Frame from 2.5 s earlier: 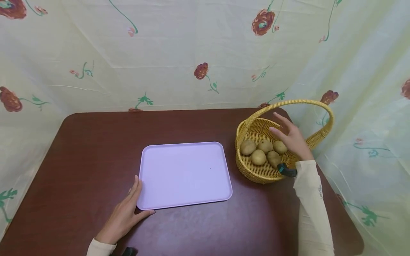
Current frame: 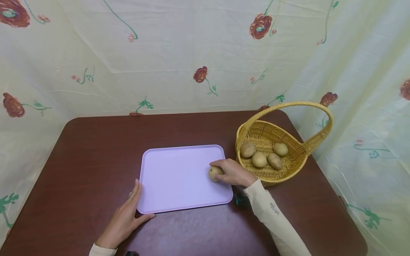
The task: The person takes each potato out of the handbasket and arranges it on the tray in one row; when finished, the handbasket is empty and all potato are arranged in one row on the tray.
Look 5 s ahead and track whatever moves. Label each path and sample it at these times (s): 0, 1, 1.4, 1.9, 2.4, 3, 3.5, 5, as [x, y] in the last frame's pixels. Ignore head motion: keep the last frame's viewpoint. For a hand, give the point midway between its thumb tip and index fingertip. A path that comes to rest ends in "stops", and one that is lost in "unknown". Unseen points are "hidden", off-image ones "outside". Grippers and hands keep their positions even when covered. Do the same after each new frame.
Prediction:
large brown potato: [248, 150] [248, 150] [248, 150] [248, 150] [247, 150] [251, 148] [266, 138] [201, 174]
right hand: [211, 171] [226, 157] [268, 130] [261, 121] [243, 146] [248, 147] [264, 138] [195, 178]

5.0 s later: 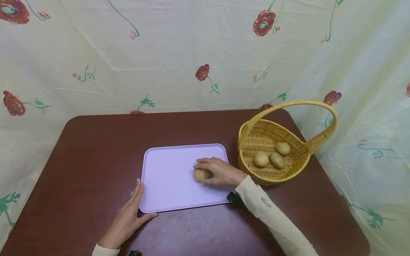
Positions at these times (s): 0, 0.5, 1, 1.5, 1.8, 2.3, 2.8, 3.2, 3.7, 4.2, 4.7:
smooth yellow potato: [261, 159] [261, 159] [261, 159] [261, 159] [261, 159] [261, 159] [267, 145] [245, 139] [185, 168] [185, 174] [184, 174]
right hand: [197, 177] [200, 169] [246, 156] [276, 124] [257, 144] [259, 158] [267, 143] [247, 141] [181, 170] [179, 177] [179, 177]

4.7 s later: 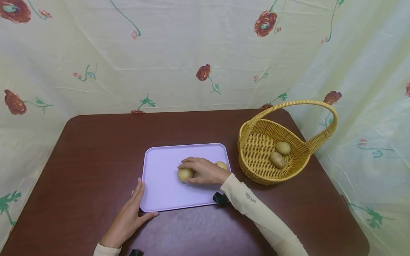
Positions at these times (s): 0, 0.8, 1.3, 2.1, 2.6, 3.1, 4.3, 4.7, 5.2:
tapered brown potato: [277, 160] [277, 160] [277, 160] [277, 160] [277, 159] [276, 157] [176, 161] [167, 173] [170, 175]
right hand: [180, 177] [182, 177] [202, 160] [274, 131] [271, 153] [273, 152] [172, 160] [159, 174] [163, 173]

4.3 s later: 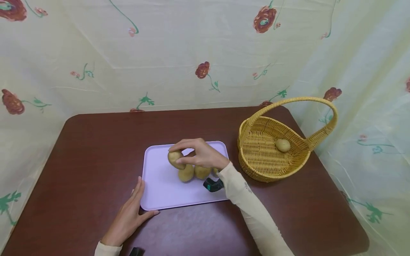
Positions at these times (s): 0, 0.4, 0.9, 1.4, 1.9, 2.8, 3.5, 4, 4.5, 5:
tapered brown potato: [176, 159] [167, 172] [171, 173] stops
right hand: [172, 159] [160, 173] [163, 172] [164, 173] [163, 172] [164, 170] [238, 135] [288, 116] [279, 132] [278, 142]

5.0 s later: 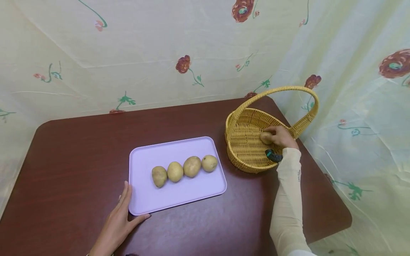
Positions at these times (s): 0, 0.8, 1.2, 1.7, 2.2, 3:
small pale potato: [267, 137] [279, 121] [221, 127] [140, 168] [142, 181] [143, 180]
right hand: [264, 134] [282, 118] [221, 125] [133, 172] [133, 184] [134, 184]

